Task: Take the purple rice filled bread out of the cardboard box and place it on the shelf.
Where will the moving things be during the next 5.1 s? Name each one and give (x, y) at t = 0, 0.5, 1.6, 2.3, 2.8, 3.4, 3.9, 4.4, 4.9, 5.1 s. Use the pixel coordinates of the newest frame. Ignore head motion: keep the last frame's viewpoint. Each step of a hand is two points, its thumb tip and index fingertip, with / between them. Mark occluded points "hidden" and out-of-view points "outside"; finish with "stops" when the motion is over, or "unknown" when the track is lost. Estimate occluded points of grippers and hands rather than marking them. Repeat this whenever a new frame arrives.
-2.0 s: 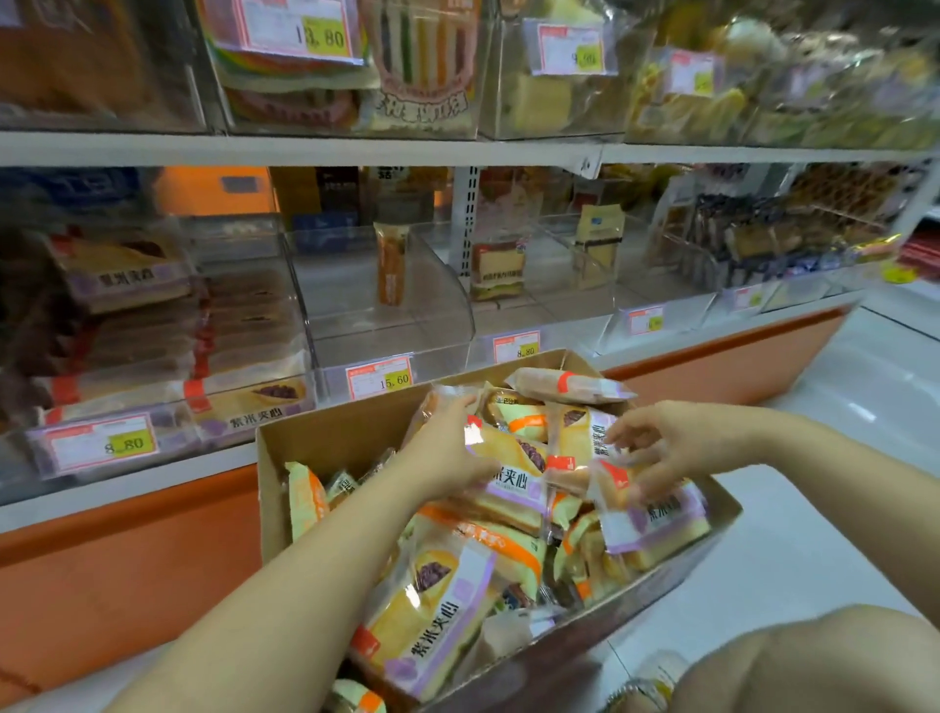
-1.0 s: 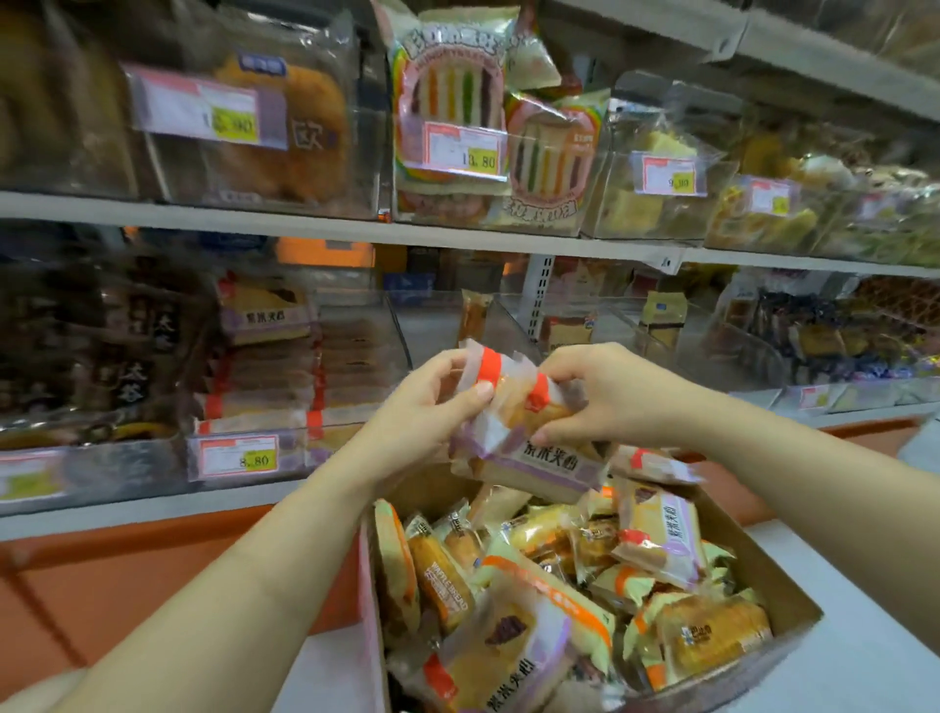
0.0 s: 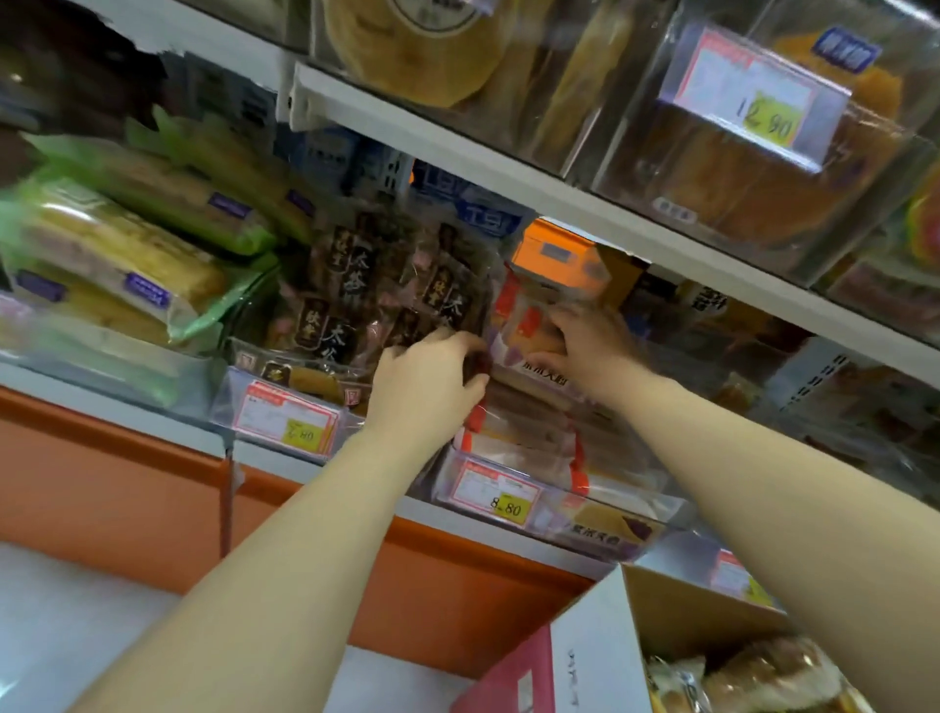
purple rice bread pack: outside outside outside outside outside (796, 673) (794, 695) (879, 702) (665, 409) (560, 365)
purple rice bread pack: outside outside outside outside outside outside outside outside (693, 485) (612, 408)
left hand: (485, 363)/(485, 333) (485, 362)/(482, 336) (797, 619)/(795, 589) outside outside (784, 672)/(777, 573) (783, 685)/(778, 603) outside/(912, 662) (557, 384)/(558, 357) (497, 374)/(498, 339)
right hand: (526, 349)/(536, 305) (539, 378)/(569, 312) (827, 651)/(804, 620) outside outside outside outside outside (746, 464)/(740, 441) (649, 386)/(652, 379)

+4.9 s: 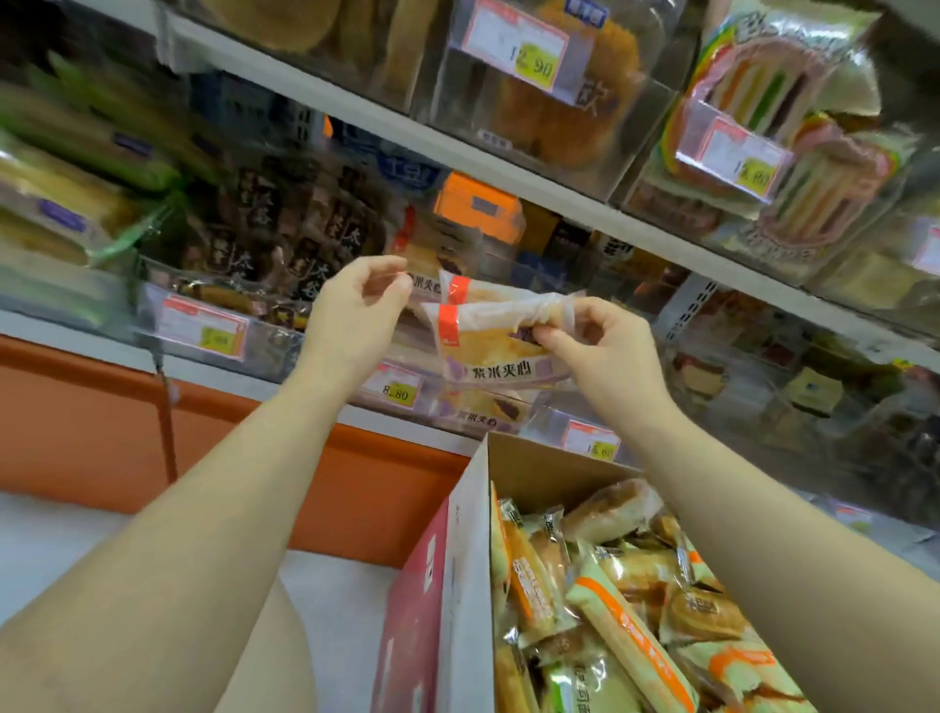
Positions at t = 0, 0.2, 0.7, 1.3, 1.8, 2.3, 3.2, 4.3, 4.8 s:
purple rice bread pack: (488, 294) (417, 270) (427, 260) (444, 245) (529, 249) hidden hidden hidden hidden
purple rice bread pack: (499, 343) (458, 300) (424, 292) (453, 285) (515, 281) (509, 290) (505, 282) stops
purple rice bread pack: hidden hidden hidden hidden hidden hidden hidden (774, 523) (795, 568)
purple rice bread pack: (613, 510) (613, 510) (613, 510) (613, 510) (613, 510) (613, 510) (613, 510) (613, 510) (631, 510)
left hand: (403, 276)/(408, 259) (367, 279)/(371, 253) (378, 310)/(387, 278) (388, 303)/(396, 271) (448, 319)/(452, 290) (433, 321)/(438, 292) (527, 377)/(538, 350) (606, 495)/(612, 462) (632, 482)/(625, 490)
right hand: (539, 326)/(538, 312) (487, 283)/(488, 277) (435, 302)/(462, 276) (466, 290)/(490, 265) (534, 284)/(554, 262) (490, 316)/(493, 277) (552, 373)/(533, 348) (824, 528)/(810, 512) (842, 554)/(836, 557)

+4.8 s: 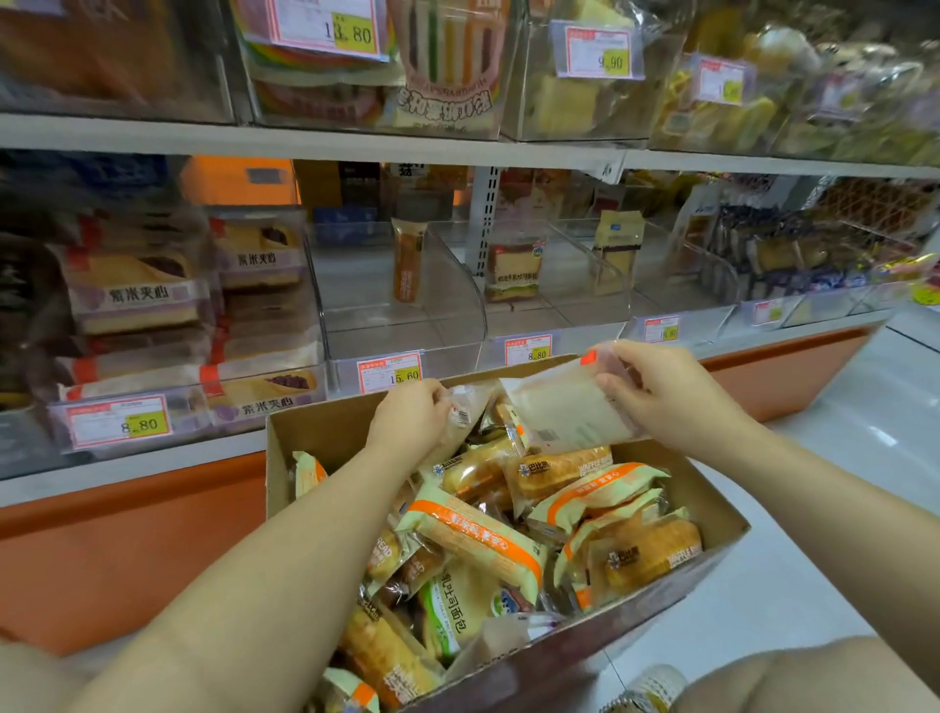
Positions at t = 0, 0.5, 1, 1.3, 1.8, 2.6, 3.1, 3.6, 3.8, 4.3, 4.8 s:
purple rice bread pack: (567, 404) (597, 385) (571, 433) (513, 428) (489, 488) (311, 313) (167, 266) (145, 286) (126, 303) (161, 258) (242, 246)
purple rice bread pack: (460, 416) (461, 456) (452, 455) (457, 471) (444, 468) (251, 302) (163, 308) (174, 323) (136, 327) (156, 259) (226, 242)
left hand: (443, 392)/(444, 401) (445, 466)/(454, 477) (448, 476)/(417, 426) (426, 498)/(435, 431) (431, 463)/(422, 437) (256, 359)/(228, 313) (75, 281)/(148, 277) (129, 285)/(147, 292) (122, 295)/(130, 279) (142, 295)/(75, 242) (173, 318)/(156, 288)
right hand: (599, 373)/(600, 376) (627, 349)/(615, 341) (587, 434)/(581, 369) (552, 434)/(523, 408) (497, 488)/(509, 433) (335, 292)/(357, 301) (227, 243)/(261, 285) (157, 310)/(264, 271) (113, 313)/(212, 259) (201, 290)/(193, 242) (257, 257)/(265, 222)

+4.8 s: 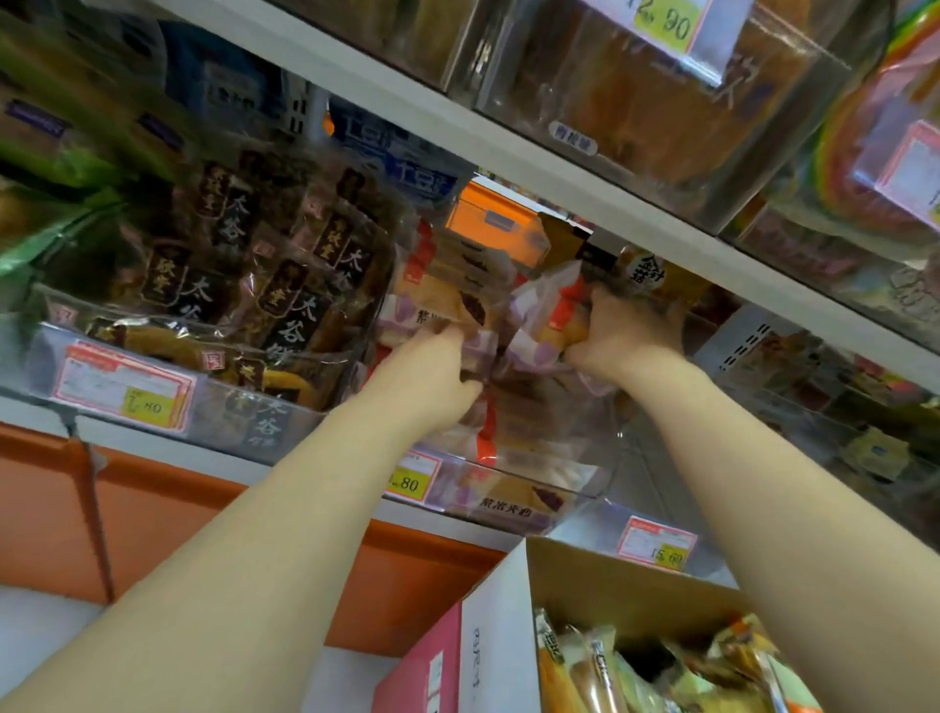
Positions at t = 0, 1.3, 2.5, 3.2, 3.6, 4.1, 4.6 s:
purple rice bread pack: (566, 326) (551, 354) stops
purple rice bread pack: outside outside outside (599, 471) (498, 338) (438, 319) (442, 331)
left hand: (480, 374)/(466, 330) (605, 537)/(614, 504) (715, 712)/(721, 689) (549, 463)/(564, 429) (450, 332)/(461, 284) (450, 405)/(460, 361) (662, 602)/(665, 561)
right hand: (569, 342)/(589, 309) (651, 637)/(628, 570) outside (650, 531)/(658, 418) (526, 338)/(538, 293) (506, 406)/(477, 351) outside/(682, 701)

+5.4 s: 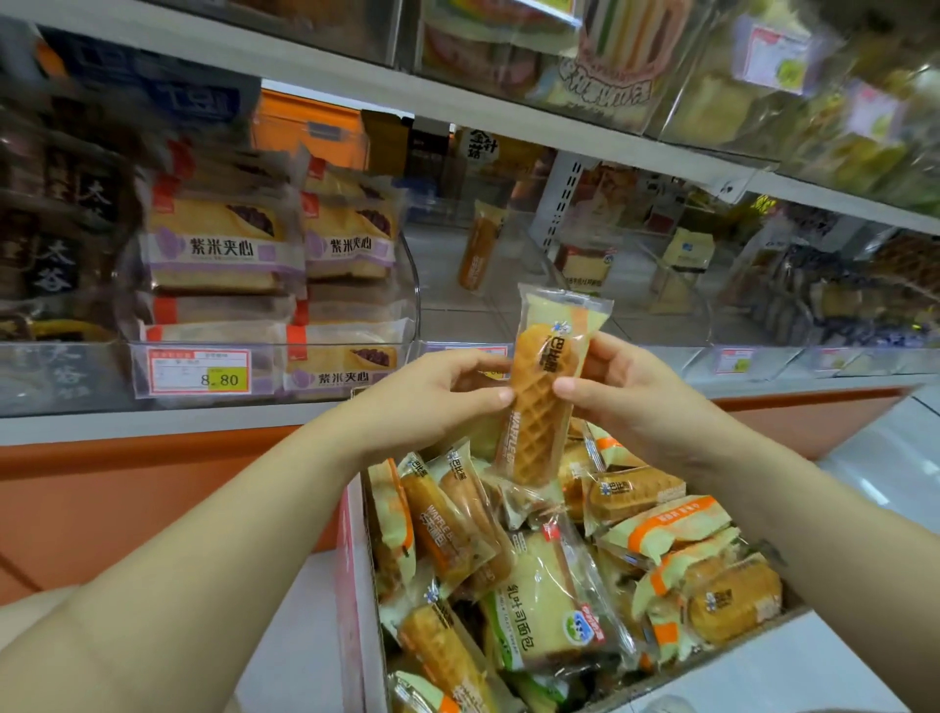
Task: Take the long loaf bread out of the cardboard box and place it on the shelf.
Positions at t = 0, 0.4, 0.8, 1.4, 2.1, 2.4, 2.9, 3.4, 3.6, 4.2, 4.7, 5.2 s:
long waffle bread pack: (540, 390) (547, 380) (521, 375) (533, 392) (532, 244) (531, 212) (508, 230) (493, 258) stops
long waffle bread pack: (634, 492) (634, 492) (611, 494) (581, 420) (556, 291) (549, 255) (517, 252) (500, 273) stops
left hand: (517, 392)/(533, 370) (545, 379)/(540, 345) (531, 372)/(510, 340) (546, 401)/(548, 365) (582, 313)/(541, 221) (558, 275)/(529, 183) (530, 269)/(507, 209) (512, 279)/(484, 241) (504, 275)/(478, 259) (506, 284)/(491, 258) (509, 267)/(479, 242) (512, 272)/(499, 244)
right hand: (545, 387)/(532, 343) (586, 368)/(565, 341) (589, 488)/(568, 457) (613, 372)/(598, 352) (597, 232)/(602, 214) (564, 230)/(579, 204) (520, 250)/(534, 227) (526, 271)/(527, 239) (528, 271)/(526, 239) (529, 262)/(523, 251) (530, 262)/(513, 240) (533, 261)/(515, 235)

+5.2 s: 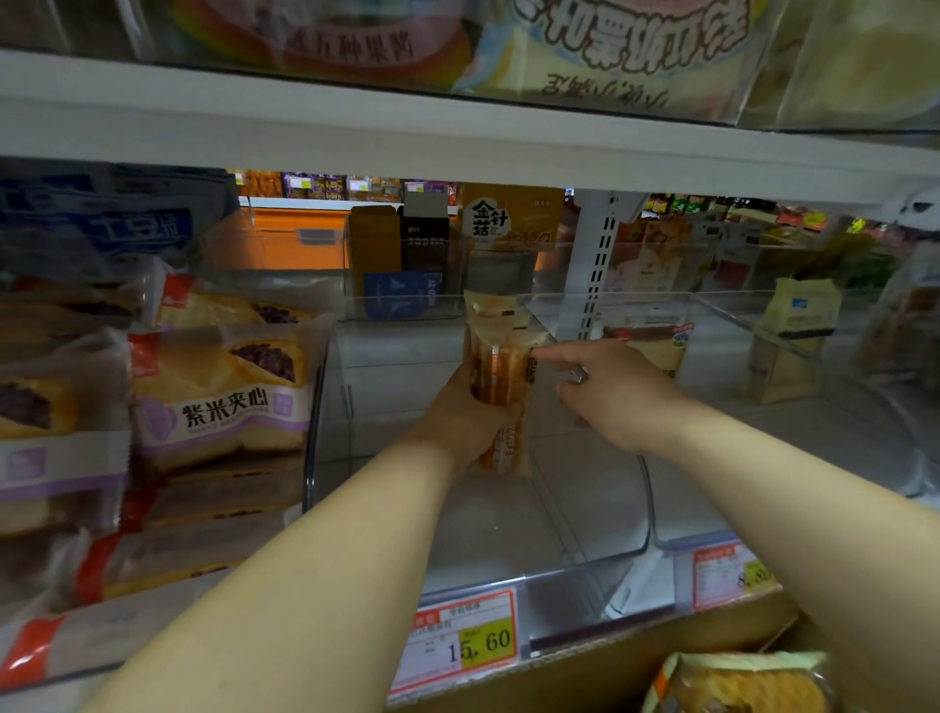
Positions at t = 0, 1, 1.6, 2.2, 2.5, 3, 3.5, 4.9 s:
long waffle bread pack: (745, 687) (745, 687) (708, 690) outside (567, 643) (555, 606) (571, 711) (532, 428)
long waffle bread pack: outside outside outside outside outside outside hidden (542, 470)
left hand: (527, 396)/(504, 350) (595, 615)/(640, 557) outside outside outside outside/(506, 600) outside (556, 497)/(506, 411)
right hand: (559, 374)/(525, 336) outside/(728, 661) outside unknown

